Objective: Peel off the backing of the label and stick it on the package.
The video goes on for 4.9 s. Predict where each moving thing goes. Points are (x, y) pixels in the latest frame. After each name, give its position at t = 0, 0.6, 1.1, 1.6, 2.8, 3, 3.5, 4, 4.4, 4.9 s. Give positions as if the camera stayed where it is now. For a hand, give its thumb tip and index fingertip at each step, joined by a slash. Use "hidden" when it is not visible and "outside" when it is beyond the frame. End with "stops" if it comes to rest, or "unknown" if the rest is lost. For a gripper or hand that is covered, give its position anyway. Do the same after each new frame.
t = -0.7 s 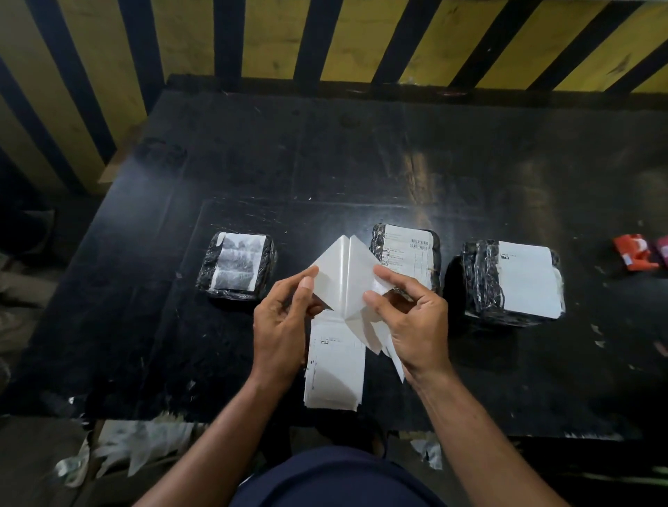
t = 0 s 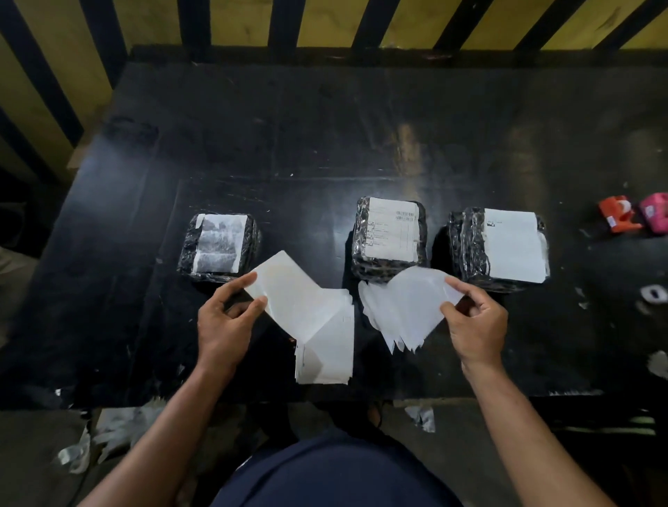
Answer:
white shipping label: (292, 296) (315, 336) (323, 329) (299, 309) (213, 249) (212, 241) stops
white label backing sheet: (423, 300) (393, 310) (424, 311) stops
left hand: (265, 299)/(255, 276) (296, 329)/(290, 299) (307, 321)/(300, 285) (293, 295)/(273, 274) (195, 256)/(198, 244) (193, 246)/(196, 235) (202, 246)/(204, 235) (205, 262)/(207, 240) (205, 257)/(202, 232) (205, 256)/(201, 230)
right hand: (444, 306)/(448, 277) (404, 324)/(392, 309) (380, 321)/(375, 311) (312, 313)/(313, 286) (237, 248)/(237, 235) (234, 241)/(234, 229) (238, 241)/(240, 230) (230, 261)/(227, 243) (216, 244)/(224, 212) (216, 257)/(224, 228)

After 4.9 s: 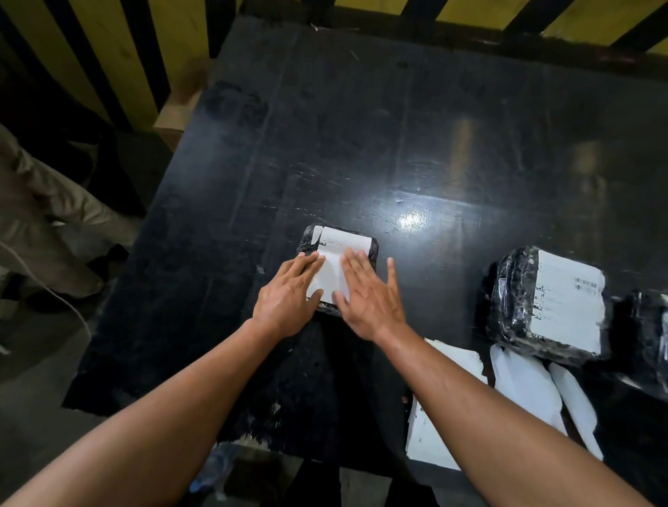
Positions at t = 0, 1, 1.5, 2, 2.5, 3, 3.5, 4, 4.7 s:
white shipping label: (335, 266) (335, 266) (335, 266) (335, 266) (335, 266) (335, 266) (337, 269) (411, 309) (611, 302)
black plastic-wrapped package: (337, 269) (337, 269) (337, 269) (337, 269) (337, 269) (337, 269) (335, 272) (402, 306) (592, 302)
left hand: (323, 284)/(321, 250) (323, 285)/(320, 251) (309, 332)/(317, 287) (312, 319)/(324, 277) (324, 292)/(338, 254) (335, 266)/(335, 228) (326, 290)/(309, 245) (391, 340)/(375, 276) (583, 335)/(569, 270)
right hand: (336, 287)/(346, 251) (340, 348)/(342, 295) (343, 347)/(341, 292) (347, 341)/(341, 287) (344, 340)/(341, 284) (346, 339)/(341, 283) (335, 298)/(356, 259) (412, 342)/(436, 296) (607, 329)/(627, 290)

